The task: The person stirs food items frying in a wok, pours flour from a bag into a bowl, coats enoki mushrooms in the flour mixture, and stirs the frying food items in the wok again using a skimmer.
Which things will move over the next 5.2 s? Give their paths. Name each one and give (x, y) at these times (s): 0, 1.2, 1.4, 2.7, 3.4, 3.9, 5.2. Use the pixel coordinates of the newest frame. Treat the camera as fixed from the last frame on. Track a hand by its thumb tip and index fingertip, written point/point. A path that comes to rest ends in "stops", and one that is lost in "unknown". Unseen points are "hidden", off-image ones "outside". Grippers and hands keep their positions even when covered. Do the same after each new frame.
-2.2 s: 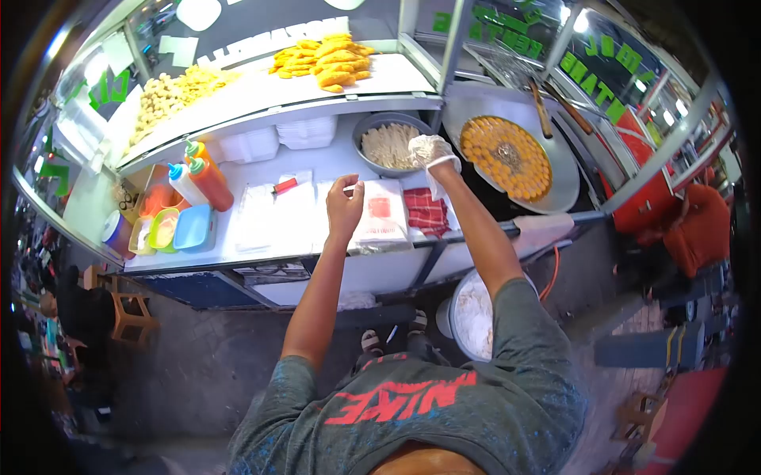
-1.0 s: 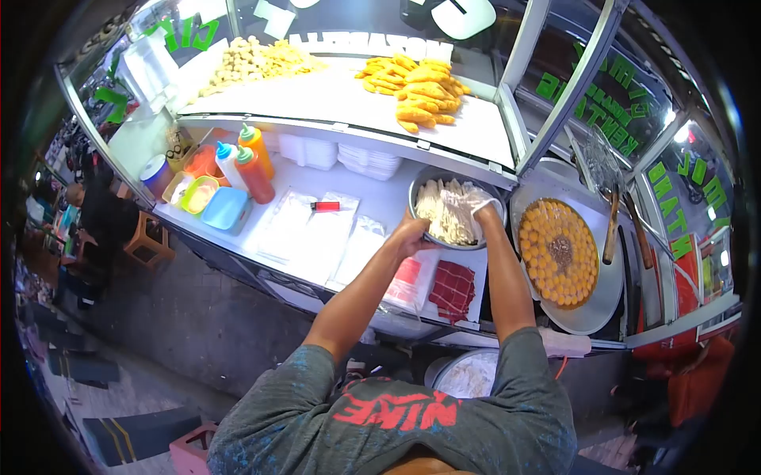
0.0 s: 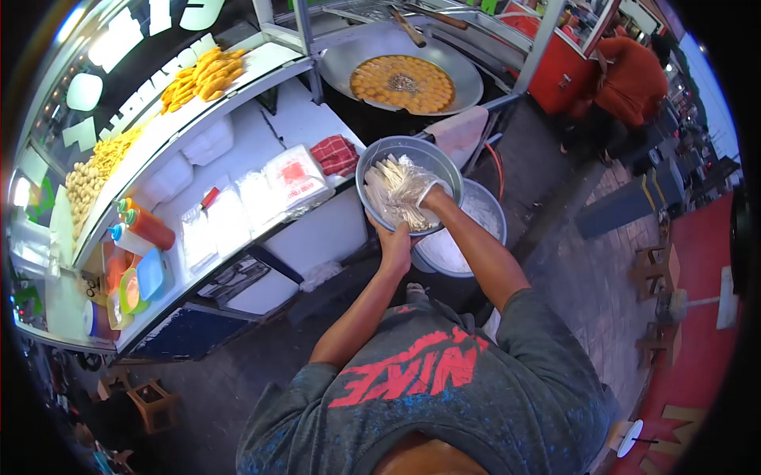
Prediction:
small grey plastic bowl: (409, 185) (471, 211) (471, 213) (463, 220) (461, 215) (462, 219) (464, 222)
bunch of enoki mushrooms: (397, 192) (465, 221) (468, 223) (452, 231) (447, 226) (459, 230) (457, 231)
left hand: (407, 223)/(384, 205) (459, 251)/(440, 229) (459, 252)/(443, 230) (453, 259)/(432, 237) (452, 255)/(428, 236) (451, 259)/(432, 239) (450, 265)/(431, 240)
right hand: (386, 195)/(377, 167) (452, 216)/(438, 201) (460, 215)/(453, 193) (447, 227)/(437, 208) (425, 225)/(417, 209) (461, 217)/(459, 201) (454, 218)/(444, 210)

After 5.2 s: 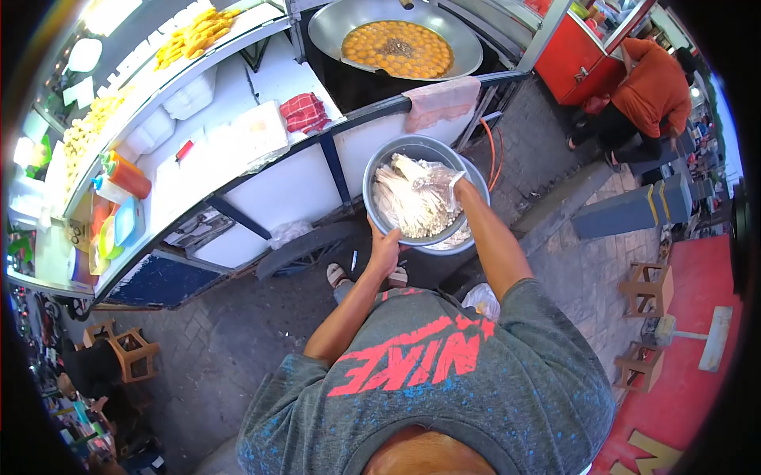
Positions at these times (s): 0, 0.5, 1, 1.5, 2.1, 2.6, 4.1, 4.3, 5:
small grey plastic bowl: (416, 190) (416, 190) (416, 194) (415, 193) (413, 196) (416, 198) (423, 185) (422, 191) (402, 214)
bunch of enoki mushrooms: (411, 199) (408, 196) (412, 201) (407, 202) (399, 202) (406, 206) (415, 193) (412, 201) (392, 224)
left hand: (400, 236)/(384, 206) (401, 233)/(383, 208) (398, 240)/(384, 213) (396, 235)/(383, 208) (397, 239)/(378, 211) (396, 240)/(381, 212) (399, 228)/(386, 196) (402, 231)/(389, 202) (387, 253)/(376, 231)
right hand: (413, 187)/(406, 177) (387, 198)/(386, 174) (413, 194)/(397, 168) (402, 188)/(395, 166) (381, 197)/(381, 178) (424, 184)/(424, 181) (409, 185)/(409, 158) (406, 195)/(403, 173) (383, 221)/(372, 202)

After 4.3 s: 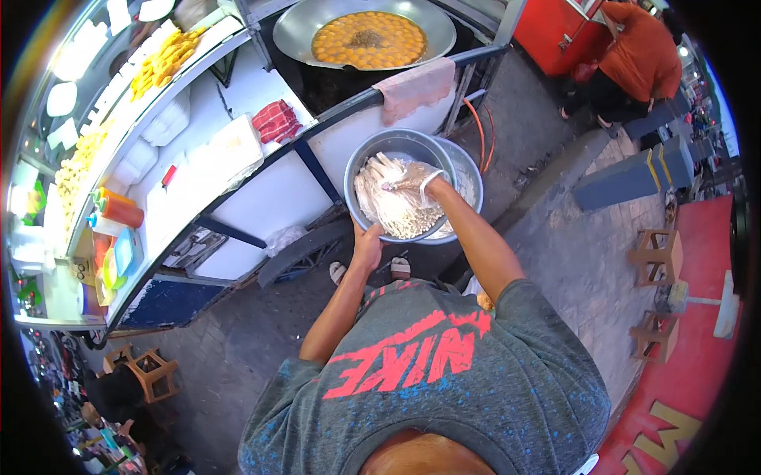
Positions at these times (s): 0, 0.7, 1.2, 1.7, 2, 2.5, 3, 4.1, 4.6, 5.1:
small grey plastic bowl: (400, 185) (386, 209) (393, 193) (398, 186) (408, 183) (408, 180) (412, 182) (382, 201) (373, 213) (383, 204)
bunch of enoki mushrooms: (391, 197) (378, 221) (376, 191) (390, 180) (396, 181) (401, 172) (402, 189) (381, 207) (375, 218) (383, 209)
bunch of enoki mushrooms: hidden hidden hidden hidden hidden hidden hidden (452, 133) (430, 162) (439, 164)
left hand: (382, 230)/(367, 201) (373, 252)/(361, 231) (368, 234)/(363, 213) (375, 223)/(370, 204) (387, 220)/(379, 203) (392, 218)/(383, 203) (397, 219)/(388, 204) (369, 231)/(362, 220) (365, 239)/(360, 229) (374, 232)/(366, 223)
right hand: (383, 192)/(380, 169) (367, 220)/(354, 201) (388, 180)/(389, 155) (419, 161)/(411, 157) (395, 178)/(389, 153) (412, 163)/(406, 153) (403, 181)/(389, 167) (449, 138)/(442, 128) (433, 173)/(429, 167) (450, 173)/(453, 167)

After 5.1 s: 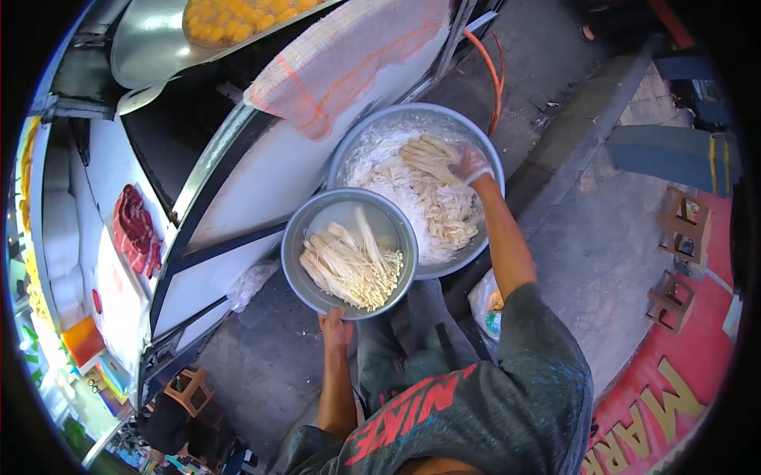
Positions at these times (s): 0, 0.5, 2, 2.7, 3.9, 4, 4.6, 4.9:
small grey plastic bowl: (350, 253) (386, 231) (397, 229) (364, 239) (368, 225) (376, 214) (419, 170) (424, 169)
bunch of enoki mushrooms: (351, 262) (372, 255) (401, 239) (471, 163) (448, 161) stops
bunch of enoki mushrooms: (432, 160) (422, 187) (422, 187) (422, 187) hidden hidden hidden hidden
left hand: (342, 311)/(330, 288) (372, 292)/(358, 268) (381, 287)/(373, 267) (354, 294)/(342, 275) (361, 279)/(344, 260) (368, 267)/(346, 248) (407, 220)/(371, 191) (410, 216)/(373, 185)
right hand: (451, 166)/(456, 151) (363, 244)/(384, 198) (389, 242)/(383, 197) (457, 164)/(449, 135) (452, 167)/(455, 165) (447, 167)/(447, 171) (452, 157)/(449, 158) (449, 152)/(441, 153)

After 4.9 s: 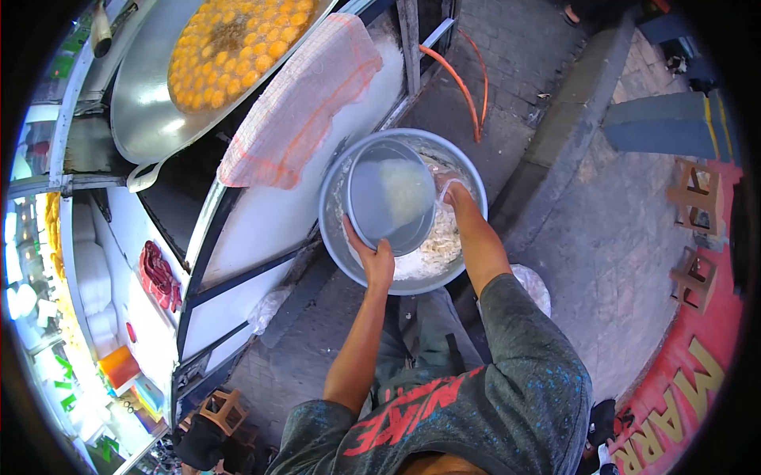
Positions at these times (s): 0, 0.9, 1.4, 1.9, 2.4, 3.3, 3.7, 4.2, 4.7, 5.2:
small grey plastic bowl: (391, 197) (393, 196) (380, 209) (337, 269) (334, 257) (389, 190) (383, 184) (396, 188) (407, 196) (426, 253)
left hand: (383, 242)/(347, 218) (388, 238)/(351, 213) (374, 255)/(347, 237) (335, 319)/(320, 302) (336, 306)/(312, 288) (386, 235)/(351, 205) (378, 231)/(340, 204) (386, 232)/(354, 201) (392, 243)/(363, 208) (394, 290)/(380, 261)
right hand: (430, 169)/(424, 171) (436, 177)/(435, 176) (433, 171)/(433, 170) (411, 189)/(419, 185) (408, 195)/(407, 199) (427, 175)/(419, 174) (434, 175)/(432, 177) (446, 186)/(445, 187) (445, 188)/(436, 185) (453, 211)/(447, 208)

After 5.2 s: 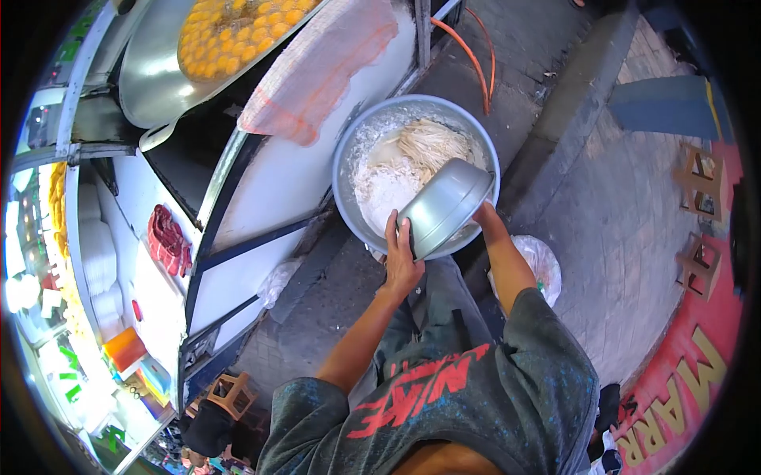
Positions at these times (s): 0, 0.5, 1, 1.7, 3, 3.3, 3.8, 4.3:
small grey plastic bowl: (445, 208) (376, 191) (307, 246) (98, 269) (116, 253) stops
left hand: (413, 247)/(401, 214) (368, 253)/(350, 234) (300, 318)/(293, 301) (108, 316)/(117, 305) (442, 235)/(438, 234) (412, 223)/(413, 225) (444, 227)/(435, 230) (444, 249)/(432, 251)
right hand: (466, 177)/(459, 175) (448, 176)/(448, 175) (438, 184)/(433, 178) (432, 200)/(433, 195) (441, 193)/(428, 193) (424, 225)/(413, 220) (448, 227)/(457, 212) (480, 232)/(478, 225)

